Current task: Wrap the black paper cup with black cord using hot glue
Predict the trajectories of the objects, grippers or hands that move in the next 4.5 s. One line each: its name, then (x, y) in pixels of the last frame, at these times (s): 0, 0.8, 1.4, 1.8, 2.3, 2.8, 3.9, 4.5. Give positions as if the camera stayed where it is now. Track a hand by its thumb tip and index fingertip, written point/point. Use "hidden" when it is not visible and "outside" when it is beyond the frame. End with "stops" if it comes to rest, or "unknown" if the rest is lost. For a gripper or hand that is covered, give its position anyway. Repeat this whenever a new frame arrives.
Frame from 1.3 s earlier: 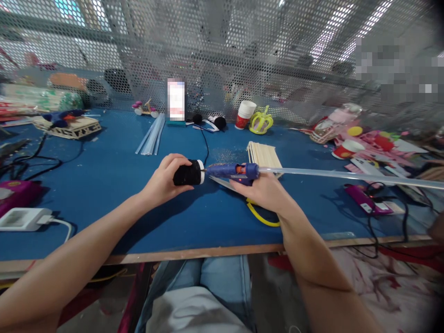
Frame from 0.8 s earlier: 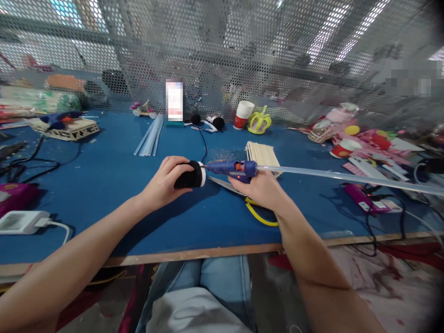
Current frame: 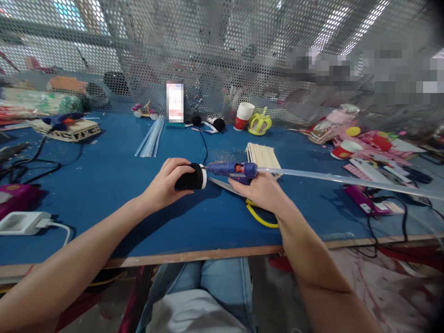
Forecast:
blue hot glue gun: (235, 170) (235, 175) (236, 172) (235, 170) (235, 168) (236, 171) (257, 151) (266, 158)
left hand: (193, 189)/(195, 172) (193, 188)/(190, 166) (193, 188)/(191, 168) (193, 189)/(195, 173) (193, 189)/(193, 170) (193, 186)/(187, 165) (195, 189)/(191, 167) (195, 195)/(200, 180)
right hand: (231, 179)/(230, 179) (231, 183)/(231, 185) (231, 182)/(229, 182) (231, 179)/(231, 178) (231, 179)/(231, 178) (230, 182)/(231, 182) (257, 154)/(265, 161) (207, 161)/(201, 182)

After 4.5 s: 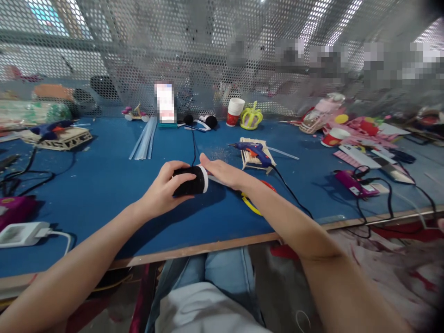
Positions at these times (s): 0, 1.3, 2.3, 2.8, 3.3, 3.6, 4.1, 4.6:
paper cup wrapped in black cord: (191, 181) (195, 194) (199, 196) (198, 197) (198, 194) (197, 192) (198, 190) (190, 176)
black cord: (195, 151) (212, 166) (212, 168) (210, 169) (207, 161) (206, 160) (207, 160) (204, 153)
left hand: (191, 193)/(195, 177) (201, 209)/(197, 182) (205, 212)/(200, 186) (205, 212)/(199, 186) (204, 212)/(200, 182) (203, 211)/(200, 180) (202, 209)/(201, 180) (196, 191)/(187, 164)
right hand: (200, 158)/(196, 179) (209, 155)/(214, 159) (208, 155)/(213, 160) (206, 157)/(211, 162) (203, 162)/(209, 165) (201, 164)/(207, 169) (200, 166)/(207, 170) (209, 153)/(209, 167)

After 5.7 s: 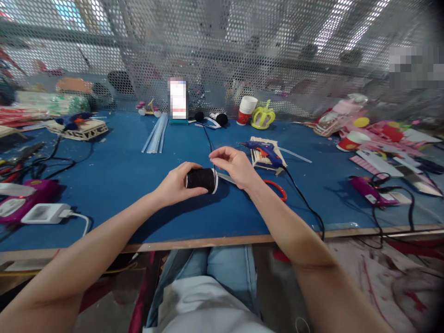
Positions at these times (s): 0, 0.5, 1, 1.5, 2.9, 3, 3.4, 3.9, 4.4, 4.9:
paper cup wrapped in black cord: (202, 179) (201, 182) (197, 178) (192, 173) (189, 168) (189, 168) (189, 167) (191, 170) (192, 170) (189, 168)
blue hot glue gun: (264, 148) (264, 148) (264, 148) hidden (233, 168) (233, 168) (234, 169) (237, 166) (237, 166) (234, 171)
black cord: (212, 151) (193, 147) (201, 141) stops
left hand: (207, 190)/(202, 169) (203, 176)/(202, 167) (200, 171)/(197, 167) (195, 169)/(192, 162) (192, 165)/(187, 159) (192, 166)/(187, 159) (192, 166)/(187, 158) (193, 171)/(190, 159) (193, 170)/(190, 159) (191, 165)/(186, 158)
right hand: (211, 160)/(210, 158) (187, 159)/(192, 177) (274, 131)/(270, 133) unknown

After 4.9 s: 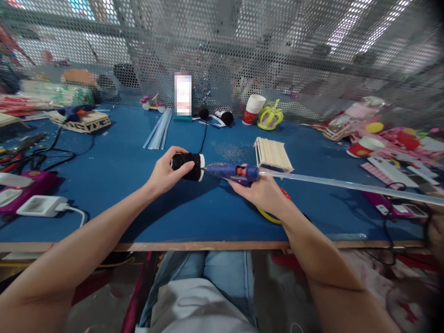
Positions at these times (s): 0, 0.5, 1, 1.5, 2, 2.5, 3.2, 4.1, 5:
blue hot glue gun: (237, 172) (240, 166) (240, 165) (237, 170) (238, 170) (240, 165) (246, 155) (255, 148) (270, 146)
left hand: (192, 164)/(188, 156) (194, 170)/(191, 158) (196, 171)/(193, 159) (193, 165)/(188, 157) (193, 165)/(188, 156) (195, 170)/(192, 159) (197, 173)/(194, 160) (193, 166)/(190, 156) (195, 167)/(191, 158)
right hand: (231, 180)/(231, 179) (232, 176)/(232, 171) (232, 174)/(232, 173) (232, 180)/(230, 178) (233, 179)/(231, 178) (233, 175)/(230, 174) (237, 166)/(237, 175) (249, 158)/(245, 161) (269, 151)/(275, 158)

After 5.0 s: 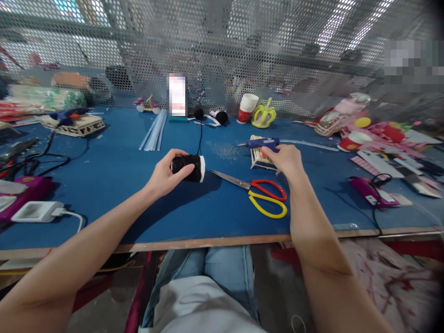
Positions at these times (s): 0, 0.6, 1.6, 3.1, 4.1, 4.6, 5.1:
paper cup wrapped in black cord: (189, 167) (196, 176) (199, 184) (197, 180) (193, 169) stops
black cord: (201, 140) (201, 140) (215, 158) (211, 151) (212, 148) stops
left hand: (192, 166)/(188, 157) (199, 182)/(198, 167) (202, 183)/(199, 173) (199, 181)/(197, 167) (194, 163)/(190, 165) stops
right hand: (263, 149)/(270, 155) (205, 153)/(201, 168) (210, 145)/(216, 155) (202, 157)/(209, 164) (212, 150)/(215, 155) (207, 168)/(207, 172) (207, 167)/(207, 174)

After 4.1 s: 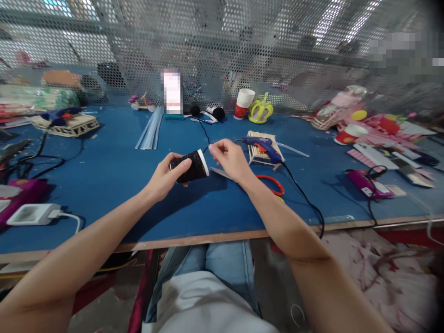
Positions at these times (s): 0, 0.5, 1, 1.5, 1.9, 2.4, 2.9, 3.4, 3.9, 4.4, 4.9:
paper cup wrapped in black cord: (191, 166) (188, 166) (187, 166) (188, 167) (188, 167) (194, 168) (194, 169) (193, 171) (194, 176) (192, 180) (191, 180)
black cord: (209, 145) (211, 144) (211, 146) (211, 146) (211, 146) (210, 147) (207, 148) (210, 149) (215, 151) (218, 152) (213, 151)
left hand: (191, 161)/(187, 163) (191, 158)/(184, 163) (190, 159)/(185, 162) (191, 160)/(185, 163) (191, 161)/(186, 163) (199, 181)/(191, 159) (200, 182)/(195, 159) (198, 181)/(196, 159) (201, 179)/(196, 166) (199, 171)/(192, 173) (198, 168)/(190, 175)
right hand: (209, 147)/(212, 152) (205, 165)/(204, 170) (204, 165)/(204, 171) (203, 165)/(205, 172) (204, 166)/(206, 172) (207, 155)/(208, 165) (208, 148)/(210, 164) (208, 150)/(212, 153) (216, 140)/(219, 145) (225, 133)/(227, 138) (220, 126)/(220, 134)

